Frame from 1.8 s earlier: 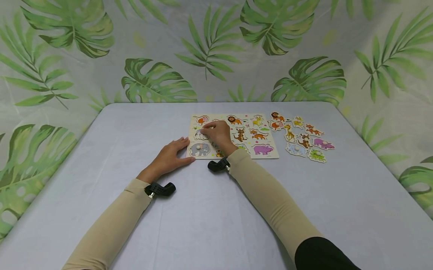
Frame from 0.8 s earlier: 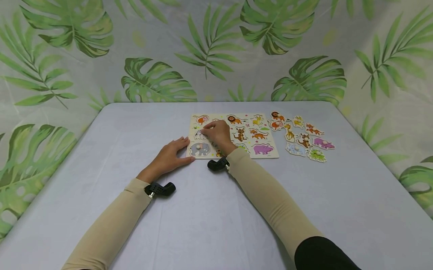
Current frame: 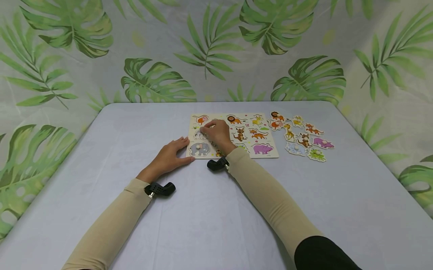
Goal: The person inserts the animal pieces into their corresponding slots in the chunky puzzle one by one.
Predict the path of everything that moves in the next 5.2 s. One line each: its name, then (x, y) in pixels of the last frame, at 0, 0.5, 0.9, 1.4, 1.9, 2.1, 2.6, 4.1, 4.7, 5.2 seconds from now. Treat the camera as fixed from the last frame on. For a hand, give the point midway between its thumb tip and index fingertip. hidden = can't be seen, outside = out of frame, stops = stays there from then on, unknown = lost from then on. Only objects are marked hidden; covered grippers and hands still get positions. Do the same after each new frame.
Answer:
right hand: (206, 128) (208, 126) (208, 127) (215, 120) (234, 116) (241, 114) (255, 111) (277, 120) stops

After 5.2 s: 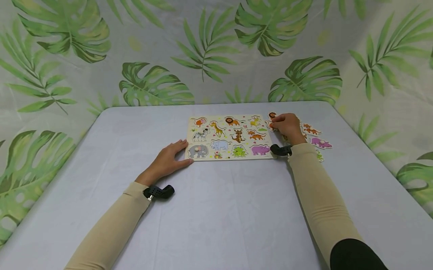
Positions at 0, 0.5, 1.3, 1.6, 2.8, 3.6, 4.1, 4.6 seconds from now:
orange flamingo puzzle piece: (271, 124) (271, 125) (271, 124) (270, 123) (246, 122) (226, 122) (215, 122) (208, 122)
right hand: (274, 123) (274, 123) (275, 122) (273, 120) (248, 120) (229, 119) (220, 119) (212, 120)

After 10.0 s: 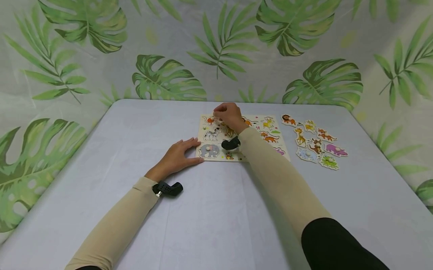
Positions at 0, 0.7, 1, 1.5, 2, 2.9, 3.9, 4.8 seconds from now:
right hand: (217, 113) (226, 111) (234, 110) (245, 113) (254, 117) (268, 121) (287, 119) (298, 124)

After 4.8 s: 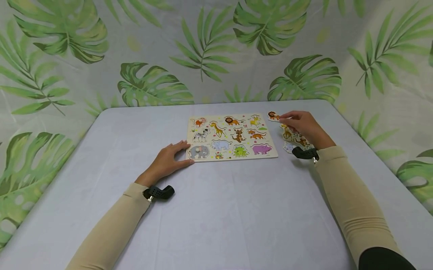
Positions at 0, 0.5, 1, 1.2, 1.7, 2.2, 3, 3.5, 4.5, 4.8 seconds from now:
right hand: (282, 120) (287, 124) (288, 127) (288, 127) (289, 128) (289, 130) (290, 130) (289, 130) (287, 130) (286, 128)

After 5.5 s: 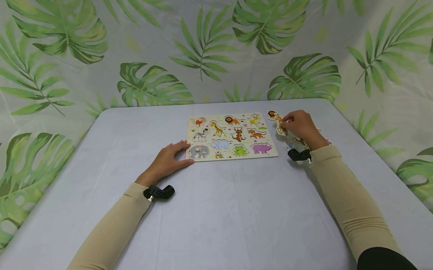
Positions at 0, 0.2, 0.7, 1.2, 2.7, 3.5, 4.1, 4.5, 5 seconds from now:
giraffe puzzle piece: (280, 127) (279, 126) (278, 126) (276, 125) (271, 124) (268, 124) (263, 126) stops
right hand: (283, 123) (282, 123) (280, 123) (278, 122) (273, 121) (270, 122) (264, 124) (263, 124) (261, 125)

